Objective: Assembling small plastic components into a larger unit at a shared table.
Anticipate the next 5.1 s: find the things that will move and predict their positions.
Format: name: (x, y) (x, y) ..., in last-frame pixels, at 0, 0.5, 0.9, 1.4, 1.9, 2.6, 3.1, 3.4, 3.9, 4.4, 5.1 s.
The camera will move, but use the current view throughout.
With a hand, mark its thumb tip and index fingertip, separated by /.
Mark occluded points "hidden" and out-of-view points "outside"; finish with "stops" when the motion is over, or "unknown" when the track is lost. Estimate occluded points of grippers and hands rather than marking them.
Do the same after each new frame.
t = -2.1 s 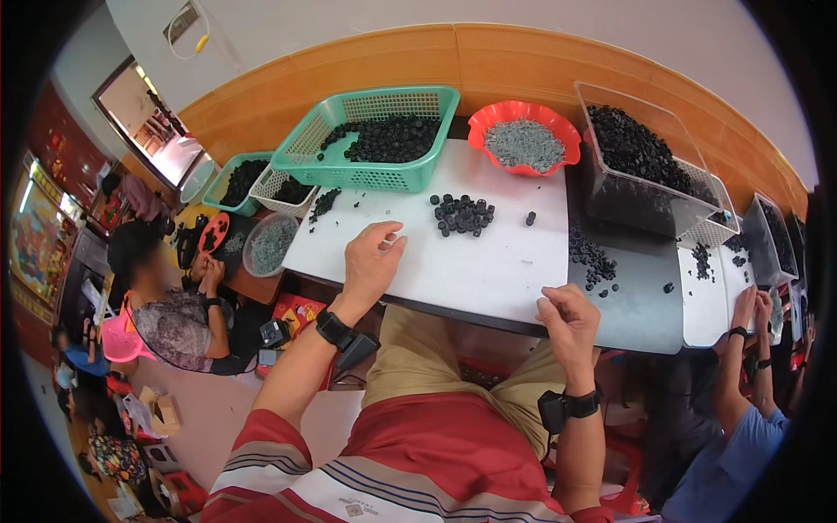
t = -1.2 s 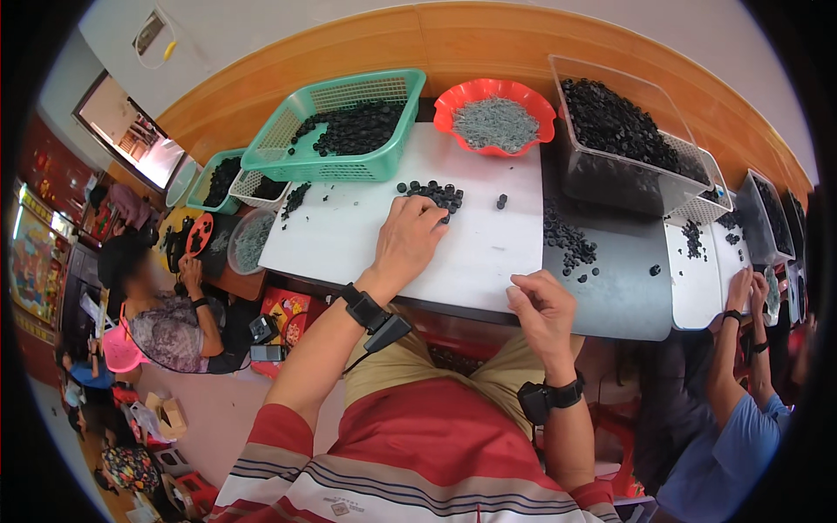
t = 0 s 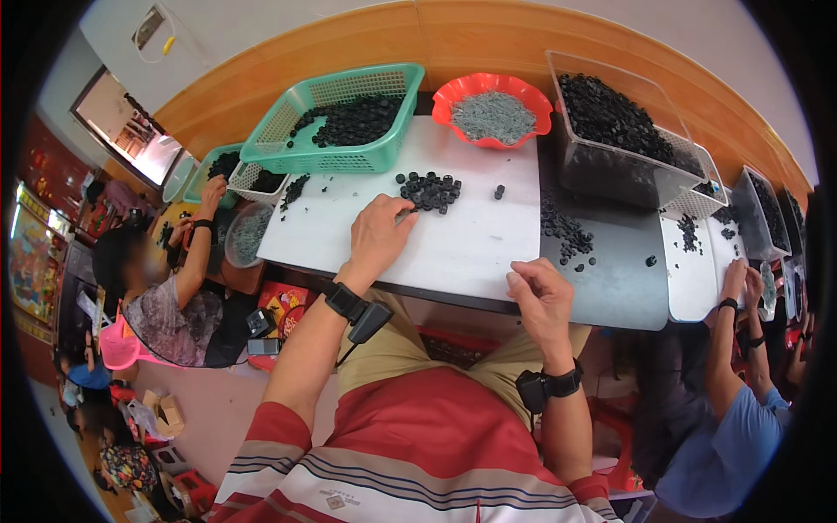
small black plastic gear: (407, 213) (419, 222) (430, 239) (453, 250) (457, 258) (455, 252) (458, 247) (458, 248) (466, 252) (472, 252) (488, 248)
thin grey pin: (494, 238) (494, 238) (502, 237) (471, 252) (459, 255) (460, 249) (464, 252) (466, 254) (471, 257) (466, 249) (481, 244)
left hand: (413, 218)/(408, 208) (421, 227)/(417, 219) (430, 244)/(433, 233) (452, 257)/(449, 237) (456, 266)/(452, 242) (454, 262)/(459, 241) (450, 247)/(458, 235) (447, 242)/(457, 237) (454, 246)/(459, 243) (457, 243)/(462, 240) (447, 222)/(447, 214)
right hand: (511, 276)/(511, 268) (515, 249)/(514, 234) (509, 238)/(505, 226) (480, 249)/(485, 243) (467, 255)/(476, 251) (464, 257)/(470, 251) (463, 265)/(461, 244) (460, 262)/(460, 243) (461, 263)/(465, 244) (468, 261)/(474, 248) (481, 254)/(486, 245)

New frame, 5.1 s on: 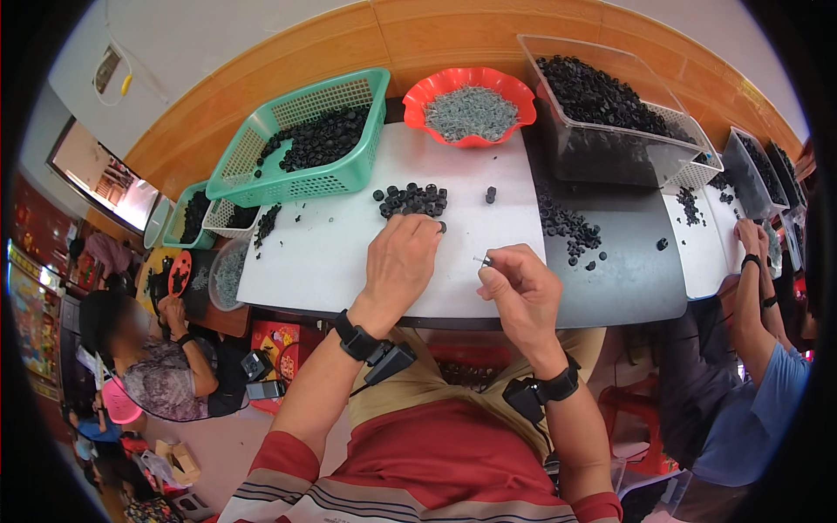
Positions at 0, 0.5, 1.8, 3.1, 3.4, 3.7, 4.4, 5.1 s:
black plastic wheel: (441, 226) (445, 226) (453, 247) (459, 257) (466, 259) (469, 262) stops
left hand: (437, 238)/(436, 228) (445, 234)/(440, 224) (441, 252)/(449, 236) (443, 257)/(455, 244) (448, 260)/(459, 247) (451, 261)/(461, 250) (456, 265)/(464, 258) (456, 265)/(463, 259)

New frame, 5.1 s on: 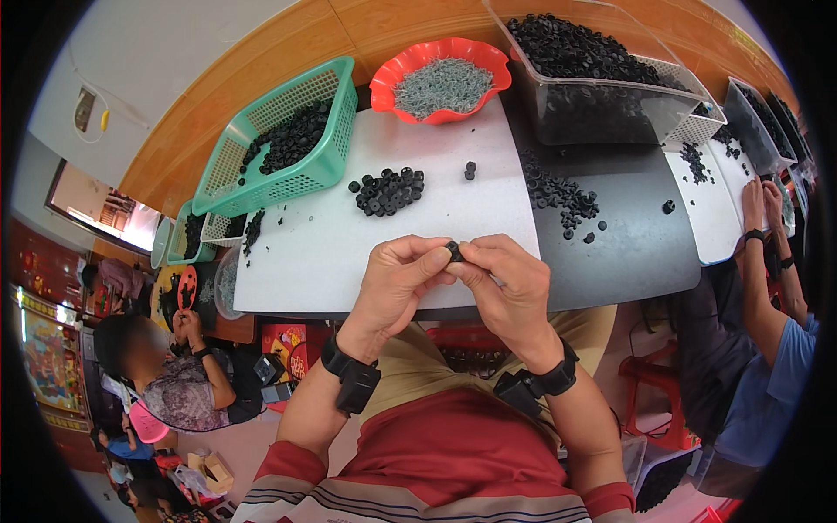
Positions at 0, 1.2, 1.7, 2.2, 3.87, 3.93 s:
black plastic wheel: (452, 251) (466, 262) (468, 266) (472, 261) hidden hidden
left hand: (437, 252)/(445, 244) (454, 262)/(465, 255) (459, 266)/(457, 255) (467, 265)/(465, 254) (498, 252)/(491, 244) (494, 254)/(489, 245)
right hand: (458, 263)/(462, 248) (463, 269)/(472, 260) (463, 272)/(463, 248) (471, 272)/(467, 254) (484, 253)/(499, 254) (479, 255)/(496, 256)

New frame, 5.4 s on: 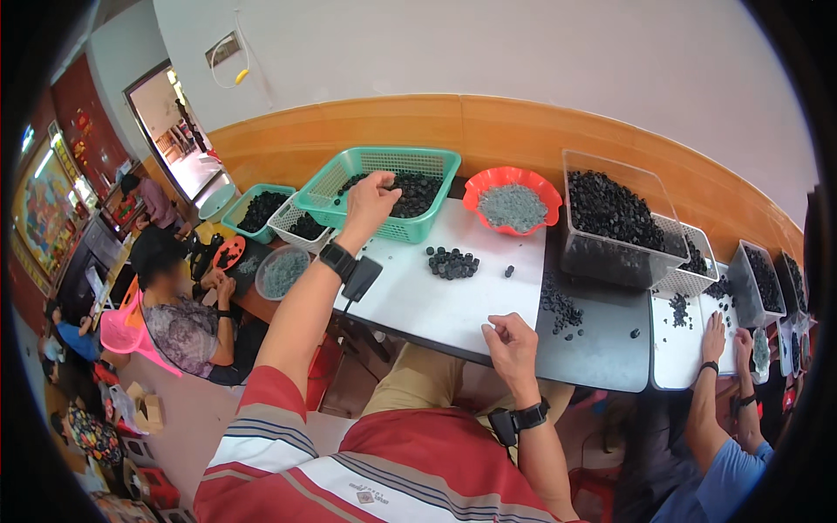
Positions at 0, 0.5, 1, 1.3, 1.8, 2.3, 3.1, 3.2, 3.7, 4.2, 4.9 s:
left hand: (399, 193)/(390, 177) (423, 265)/(421, 252) (439, 282)/(440, 270) (440, 287)/(440, 274) (443, 289)/(442, 278) (443, 289)/(443, 278) (444, 290)/(444, 280) (444, 290)/(444, 280) (444, 290)/(444, 280) (446, 294)/(445, 285) (449, 298)/(449, 289)
right hand: (487, 328)/(491, 322) (488, 328)/(492, 321) (491, 331)/(495, 326) (500, 317)/(504, 309) (509, 283)/(515, 275) (503, 288)/(505, 278) (491, 277)/(489, 275) (493, 280)/(490, 275) (534, 279)/(537, 274) (516, 224)/(524, 213) (512, 227)/(511, 213)

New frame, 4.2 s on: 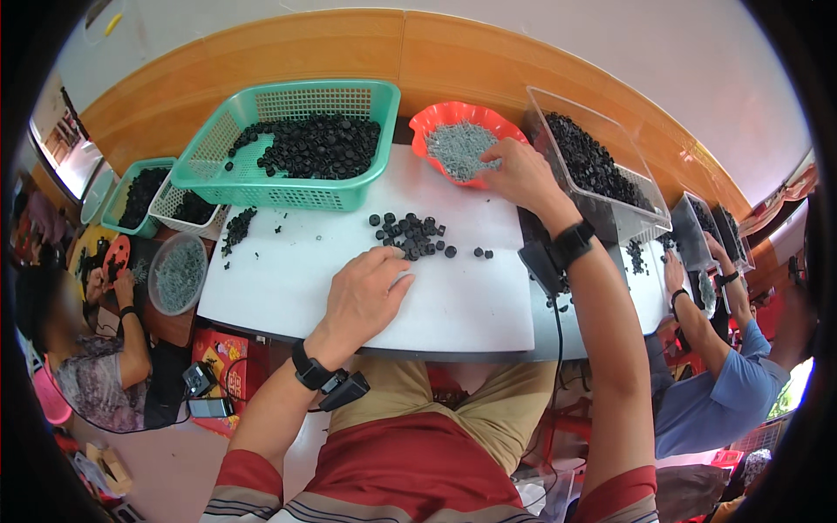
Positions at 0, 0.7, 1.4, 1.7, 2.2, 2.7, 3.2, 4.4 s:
bunch of grey pins: hidden (464, 165) (478, 156) (490, 157) (504, 186) (523, 260) (504, 266) (485, 260)
right hand: (484, 175)/(489, 161) (468, 177)/(463, 160) (479, 153)/(481, 151) (484, 150)/(488, 150) (501, 177)/(503, 179) (522, 250)/(521, 249) (503, 262)/(505, 259) (505, 265)/(495, 255)

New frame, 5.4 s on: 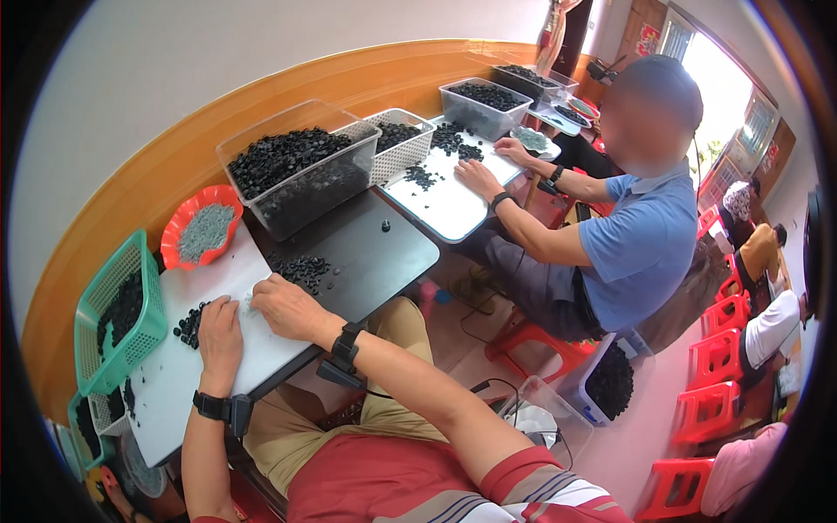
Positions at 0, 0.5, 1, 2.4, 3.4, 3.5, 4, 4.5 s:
left hand: (233, 312)/(233, 304) (231, 314)/(230, 305) (232, 316)/(232, 306) (235, 318)/(235, 309) (262, 315)/(255, 298) (262, 315)/(254, 297) (263, 310)/(262, 302) (254, 313)/(261, 309)
right hand: (267, 311)/(260, 308) (263, 312)/(258, 310) (267, 315)/(257, 312) (269, 310)/(259, 309) (274, 298)/(261, 281) (274, 300)/(260, 284) (272, 311)/(257, 301) (267, 315)/(257, 308)

